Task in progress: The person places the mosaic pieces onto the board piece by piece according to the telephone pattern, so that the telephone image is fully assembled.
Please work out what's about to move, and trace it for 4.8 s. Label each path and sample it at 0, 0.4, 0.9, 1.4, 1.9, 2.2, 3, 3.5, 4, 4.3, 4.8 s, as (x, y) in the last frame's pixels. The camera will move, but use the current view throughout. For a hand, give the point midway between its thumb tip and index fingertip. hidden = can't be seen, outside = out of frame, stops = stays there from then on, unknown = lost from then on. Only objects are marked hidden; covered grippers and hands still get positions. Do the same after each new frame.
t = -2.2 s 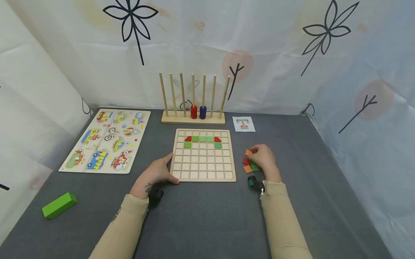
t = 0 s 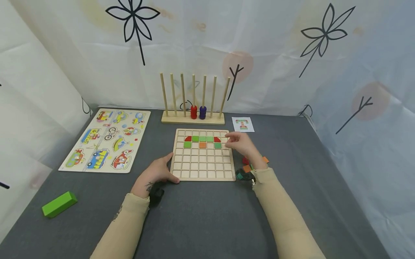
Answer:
orange square tile: (265, 160) (265, 160) (265, 160) (266, 156) (236, 139) (217, 140) (203, 151) stops
right hand: (224, 141) (254, 150) (266, 160) (267, 159) (235, 141) (215, 141) (202, 151) (209, 146) (239, 162) (246, 170) (248, 170)

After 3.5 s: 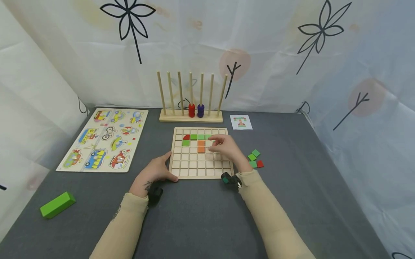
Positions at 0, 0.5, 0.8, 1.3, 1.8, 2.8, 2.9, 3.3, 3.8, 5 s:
orange square tile: (246, 166) (246, 166) (246, 166) (247, 165) (234, 144) (203, 154) stops
right hand: (207, 144) (237, 160) (244, 168) (246, 167) (232, 146) (199, 155) (199, 156) (198, 158) (217, 146) (239, 157)

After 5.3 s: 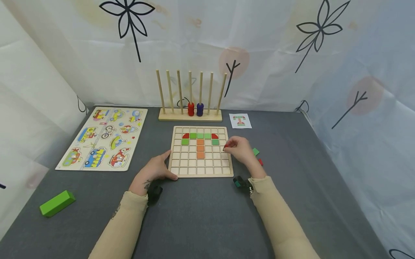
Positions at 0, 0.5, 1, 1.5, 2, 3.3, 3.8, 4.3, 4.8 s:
red quarter-circle tile: (225, 150) (210, 152) (208, 154) stops
right hand: (224, 149) (207, 151) (206, 155) (205, 154) (223, 144) (207, 157) (205, 157) (227, 142) (257, 157)

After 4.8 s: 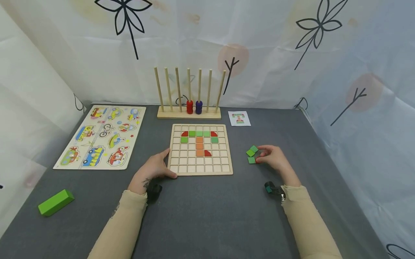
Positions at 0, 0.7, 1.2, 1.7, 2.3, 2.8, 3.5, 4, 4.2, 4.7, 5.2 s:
red quarter-circle tile: (258, 160) (260, 160) (259, 162) (212, 140) (191, 153) stops
green square tile: (254, 149) (254, 149) (254, 149) (254, 149) (254, 149) (254, 149) (254, 149) (254, 149) (254, 149) (255, 147) (236, 137)
right hand: (257, 155) (259, 161) (260, 160) (213, 140) (190, 151) (190, 152) (221, 136) (253, 146) (254, 149) (255, 147) (234, 138)

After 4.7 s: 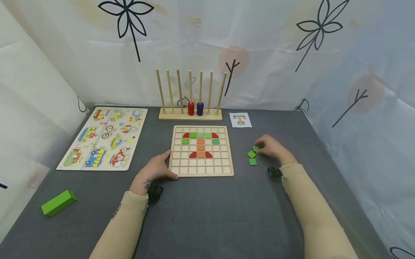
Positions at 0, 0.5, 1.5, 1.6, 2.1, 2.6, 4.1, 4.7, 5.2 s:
green square tile: (256, 148) (237, 138) (210, 161) stops
green square tile: (253, 162) (253, 162) (253, 162) (253, 162) (252, 161) (252, 161) (203, 159) (201, 161) (201, 162)
right hand: (256, 149) (235, 139) (208, 163) (208, 163) (221, 153) (254, 160) (201, 161) (198, 163) (227, 144)

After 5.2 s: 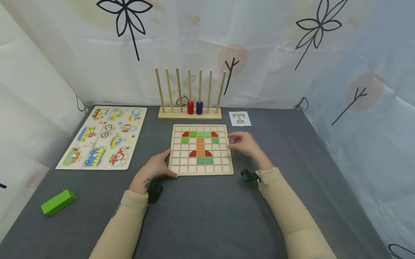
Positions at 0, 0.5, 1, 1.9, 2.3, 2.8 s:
green square tile: (251, 152) (251, 152) (250, 152) (217, 141) (200, 153) (192, 159)
right hand: (227, 142) (250, 151) (251, 153) (216, 143) (198, 154) (191, 162)

